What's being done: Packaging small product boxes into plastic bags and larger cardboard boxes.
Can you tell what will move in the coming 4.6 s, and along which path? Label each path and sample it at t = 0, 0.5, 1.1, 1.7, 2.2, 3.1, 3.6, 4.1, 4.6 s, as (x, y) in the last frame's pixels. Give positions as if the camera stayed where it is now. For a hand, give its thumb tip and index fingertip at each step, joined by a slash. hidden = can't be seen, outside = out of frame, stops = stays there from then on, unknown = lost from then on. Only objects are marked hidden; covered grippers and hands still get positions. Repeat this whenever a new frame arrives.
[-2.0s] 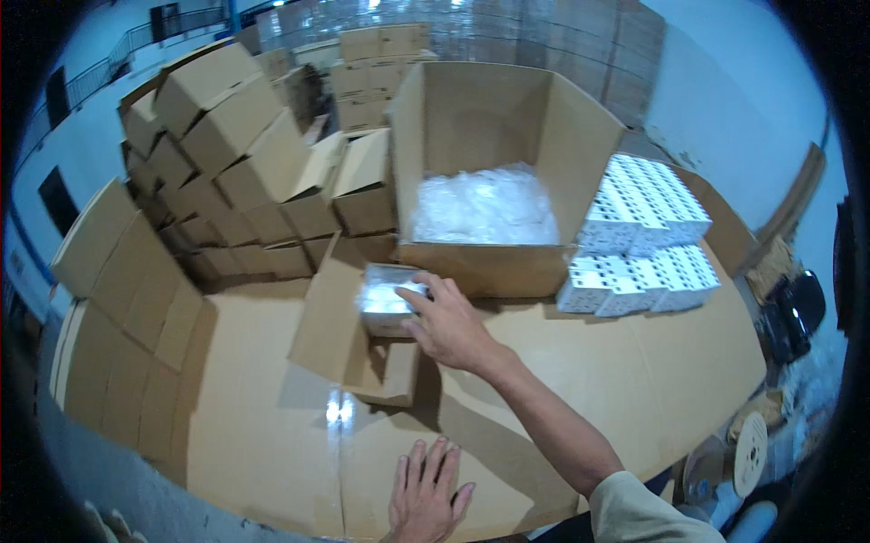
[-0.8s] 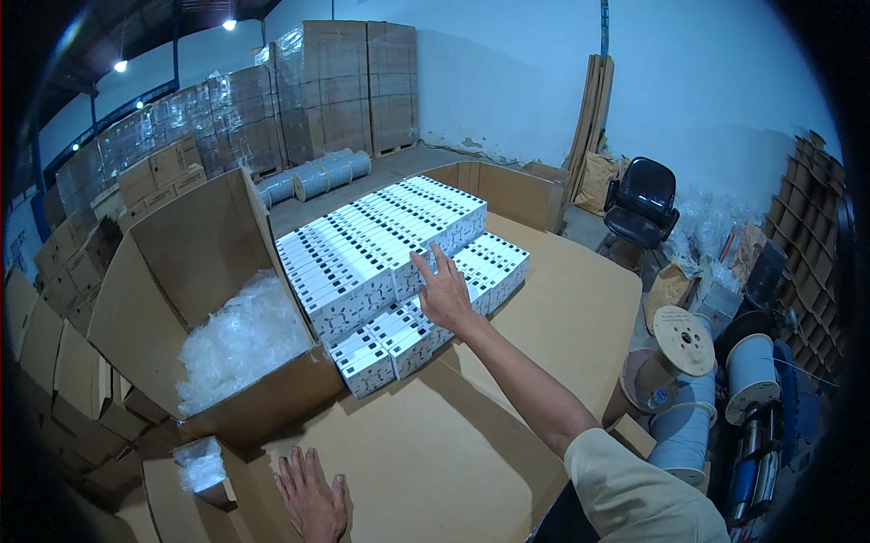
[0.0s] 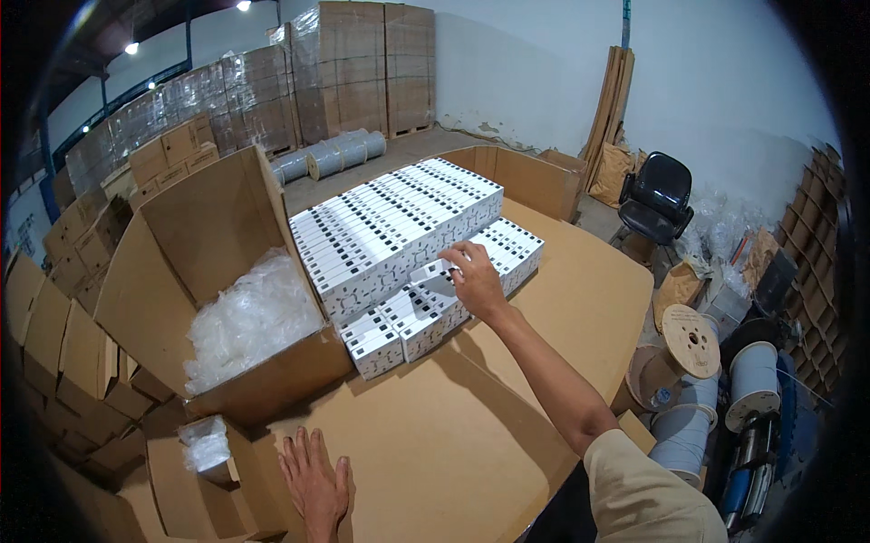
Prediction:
small white product box with red logo: (435, 276) (376, 371) (324, 448) (321, 444) (329, 451) (322, 454) stops
clear plastic bag: hidden hidden hidden hidden hidden hidden hidden (210, 306) (206, 280)
left hand: (345, 462)/(315, 435) (329, 460)/(315, 439) (314, 454)/(311, 441) (321, 462)/(304, 443) (328, 470)/(312, 453) (274, 432)/(262, 421) (209, 309)/(206, 300) (207, 299)/(201, 296) (203, 274)/(199, 279)
right hand: (456, 274)/(443, 257) (409, 374)/(388, 354) (364, 457)/(336, 449) (359, 446)/(361, 430) (366, 448)/(357, 421) (385, 440)/(368, 423) stops

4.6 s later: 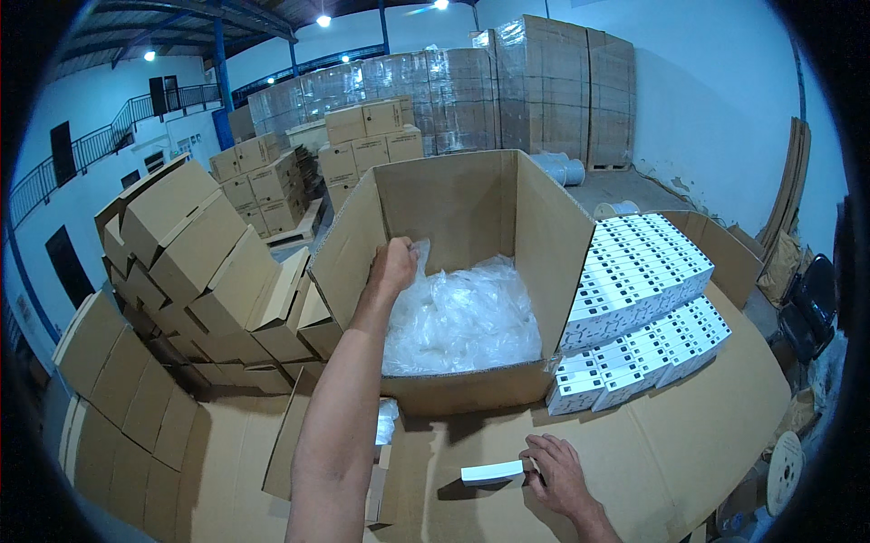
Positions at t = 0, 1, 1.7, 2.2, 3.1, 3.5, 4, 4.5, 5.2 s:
clear plastic bag: (417, 262) (508, 502) (507, 507) (502, 518) (501, 523) (496, 520) (508, 522) (502, 510) (514, 501)
left hand: (416, 255)/(409, 259) (483, 475)/(484, 470) (474, 499)/(477, 489) (474, 502)/(467, 490) (480, 514)/(472, 503) (448, 497)/(450, 498) (494, 510)/(481, 506) (478, 503)/(472, 503) (486, 529)/(489, 513)
right hand: (531, 475)/(526, 456) (544, 478)/(539, 464) (551, 490)/(547, 490) (545, 498)/(542, 502) (540, 501)/(539, 504) (538, 502)/(537, 505) (544, 492)/(537, 488) (536, 498)/(532, 501) (561, 488)/(551, 499)

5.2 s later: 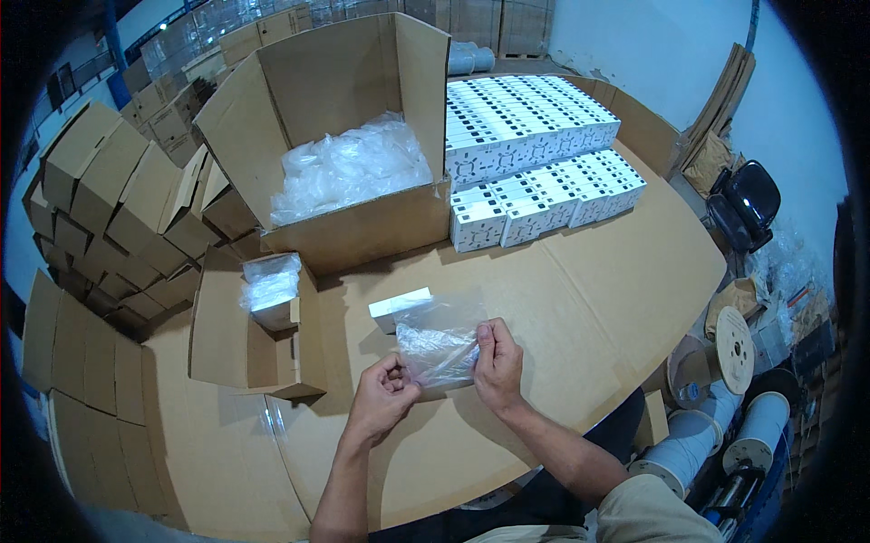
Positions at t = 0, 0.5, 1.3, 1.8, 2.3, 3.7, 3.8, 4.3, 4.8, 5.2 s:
small white product box with red logo: (401, 310) (401, 310) (401, 310) (401, 310) (401, 310) (401, 310) (401, 310) (401, 310) (402, 312) (416, 294)
clear plastic bag: (439, 346) (416, 363) (418, 376) (420, 366) (415, 367) (419, 370) (420, 370) (418, 356) (399, 348) (404, 351)
left hand: (420, 383)/(418, 365) (381, 349)/(392, 354) (377, 344)/(382, 348) (424, 357)/(398, 339) (417, 355)/(394, 342) (428, 375)/(411, 348) (432, 382)/(417, 353) (430, 375)/(409, 355) (416, 368)/(386, 347) (420, 370)/(392, 347)
right hand: (483, 325)/(478, 340) (456, 346)/(457, 352) (444, 327)/(440, 340) (449, 305)/(449, 306) (419, 339)/(414, 324) (416, 364)/(405, 349) (415, 368)/(406, 355) (440, 321)/(434, 313) (436, 316)/(421, 289) (440, 300)/(439, 280)

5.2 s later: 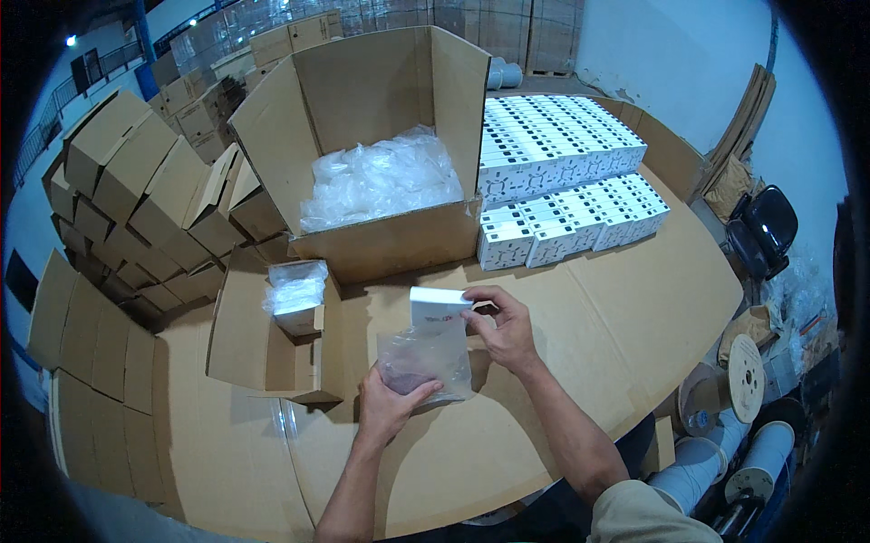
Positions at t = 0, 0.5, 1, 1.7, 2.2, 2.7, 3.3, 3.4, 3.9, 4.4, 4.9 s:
small white product box with red logo: (440, 308) (459, 274) (442, 316) (436, 348) (415, 338) (421, 366) (418, 347) stops
clear plastic bag: (424, 364) (430, 368) (431, 368) (437, 370) (424, 363) (424, 358) (417, 341) stops
left hand: (439, 384)/(413, 359) (442, 387)/(417, 361) (444, 387)/(420, 359) (443, 381)/(423, 359) (415, 356)/(406, 349) (386, 345)/(397, 339) (369, 323)/(393, 310) (371, 322)/(395, 308) (411, 342)/(408, 335) (401, 336)/(395, 342) (400, 333)/(383, 340)
right hand: (464, 316)/(464, 296) (491, 297)/(503, 287) (478, 311)/(488, 300) (463, 328)/(469, 319) (450, 333)/(451, 331) (449, 327)/(449, 325) (435, 356)/(434, 322) (436, 350)/(434, 321) (446, 342)/(437, 329) (446, 332)/(449, 333) (450, 328)/(451, 314)

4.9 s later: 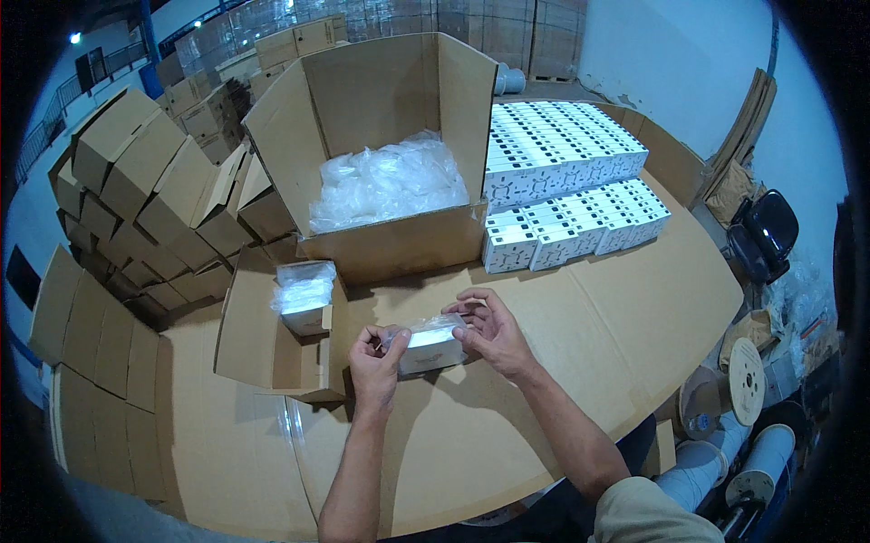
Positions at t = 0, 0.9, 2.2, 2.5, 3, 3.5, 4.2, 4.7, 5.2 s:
small white product box with red logo: (430, 349) (430, 350) (428, 349) (419, 315) (301, 291) (304, 295) (306, 315) (311, 324) (305, 319)
clear plastic bag: (428, 345) (427, 347) (426, 349) (415, 316) (295, 289) (299, 294) (303, 313) (310, 320) (304, 315)
left hand: (406, 333)/(390, 341) (408, 333)/(387, 329) (436, 353)/(417, 327) (425, 383)/(382, 347) (410, 458)/(390, 433) unknown
right hand: (456, 329)/(457, 315) (448, 348)/(440, 328) (455, 350)/(447, 331) (455, 318)/(446, 300) (342, 301)/(339, 280) (343, 302)/(338, 279) (338, 313)/(330, 296) (330, 320)/(329, 309) (407, 333)/(394, 283)

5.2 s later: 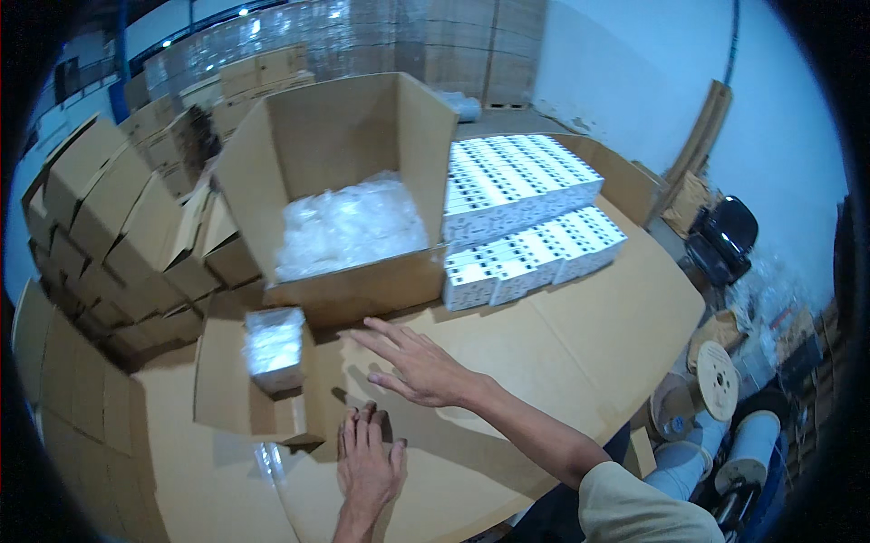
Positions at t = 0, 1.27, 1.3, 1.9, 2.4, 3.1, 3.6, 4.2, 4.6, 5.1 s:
small white product box with red logo: hidden (591, 192) (590, 191) (587, 202) (592, 219) (444, 339) (406, 354) (405, 363) stops
left hand: (400, 447)/(381, 417) (396, 366)/(381, 345) (396, 366)/(381, 345) (400, 365)/(383, 344) (399, 366)/(383, 343) (382, 363)/(381, 358) (389, 371)/(375, 357) (388, 382)/(378, 363) (387, 395)/(367, 357) (353, 300)/(345, 286)
right hand: (374, 375)/(358, 329) (594, 212)/(594, 183) (594, 211)/(594, 182) (594, 205)/(595, 190) (604, 227)/(605, 212) (465, 346)/(460, 326) (431, 370)/(429, 351) (433, 370)/(432, 345) (446, 370)/(437, 342) (452, 362)/(446, 338)

